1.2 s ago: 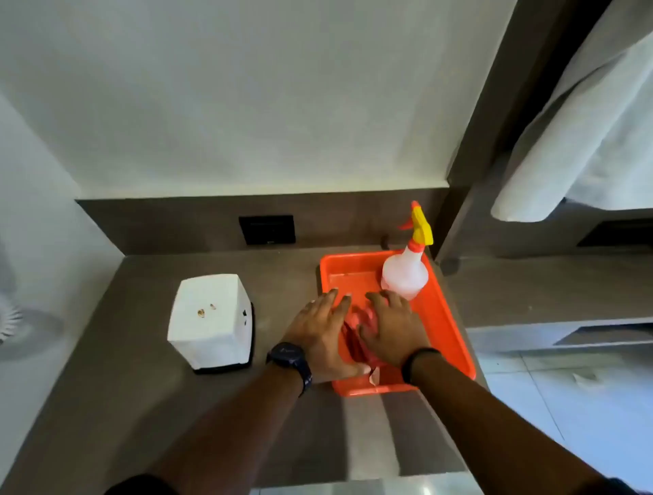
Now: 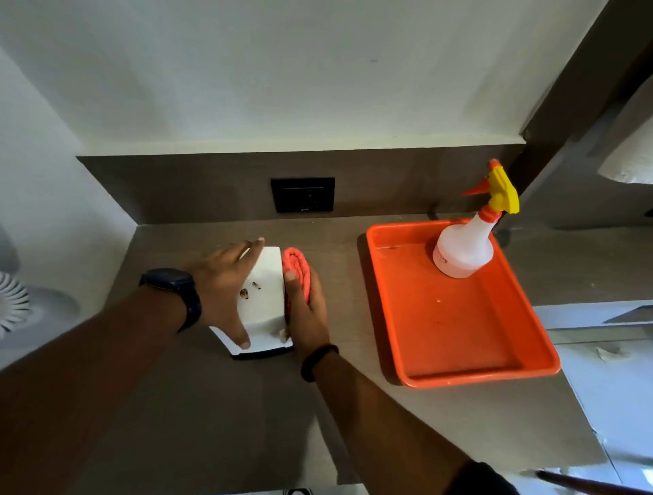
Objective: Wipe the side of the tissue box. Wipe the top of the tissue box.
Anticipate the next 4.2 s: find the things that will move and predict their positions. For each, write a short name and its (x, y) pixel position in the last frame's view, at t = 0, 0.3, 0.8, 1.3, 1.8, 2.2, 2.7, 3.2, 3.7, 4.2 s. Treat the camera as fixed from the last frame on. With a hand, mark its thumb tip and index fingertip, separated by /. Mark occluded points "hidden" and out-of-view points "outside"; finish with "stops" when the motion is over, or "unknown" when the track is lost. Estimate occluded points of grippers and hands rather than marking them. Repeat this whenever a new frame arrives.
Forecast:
red-orange rag: (296, 272) (296, 287) (297, 286) (296, 287) (296, 275) (291, 264) (290, 261) (308, 280) (252, 252) (251, 248)
white tissue box: (255, 301) (256, 301) (259, 301) (258, 302) (259, 302) (261, 302) (260, 303) (261, 300) (242, 309) (245, 307)
left hand: (249, 350)/(261, 236) (253, 342)/(264, 241) (249, 341)/(265, 241) (250, 344)/(265, 240) (250, 344)/(266, 239) (251, 342)/(266, 238) (251, 341)/(265, 237) (268, 339)/(257, 232) (260, 334)/(204, 223) (264, 330)/(203, 223)
right hand: (284, 270)/(290, 253) (293, 286)/(295, 268) (297, 283)/(294, 270) (293, 279)/(292, 264) (293, 269)/(294, 256) (285, 264)/(292, 249) (282, 254)/(284, 244) (295, 271)/(293, 263) (235, 280)/(236, 250) (238, 267)/(239, 241)

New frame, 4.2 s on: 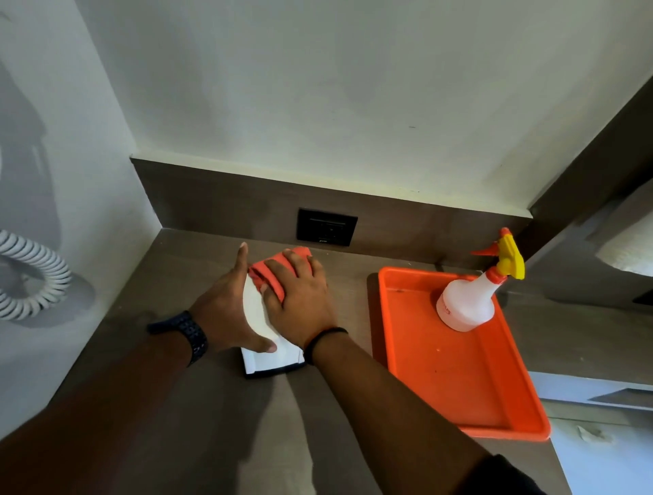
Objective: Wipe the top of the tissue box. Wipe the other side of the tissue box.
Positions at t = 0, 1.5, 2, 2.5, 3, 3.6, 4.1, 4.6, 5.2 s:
red-orange rag: (278, 269) (343, 288) (326, 304) (287, 310) (282, 312) (286, 300) (280, 312) (281, 317) (287, 308)
white tissue box: (265, 325) (275, 312) (272, 307) (265, 307) (262, 307) (261, 308) stops
left hand: (276, 349)/(239, 240) (271, 337)/(277, 262) (273, 354)/(269, 247) (262, 345)/(271, 257) (264, 345)/(268, 258) (266, 347)/(266, 263) (266, 345)/(265, 259) stops
right hand: (263, 285)/(266, 261) (342, 270)/(346, 263) (317, 297)/(325, 281) (292, 293)/(294, 276) (286, 290)/(289, 275) (289, 279)/(286, 269) (276, 303)/(294, 273) (285, 299)/(290, 285) (283, 287)/(282, 287)

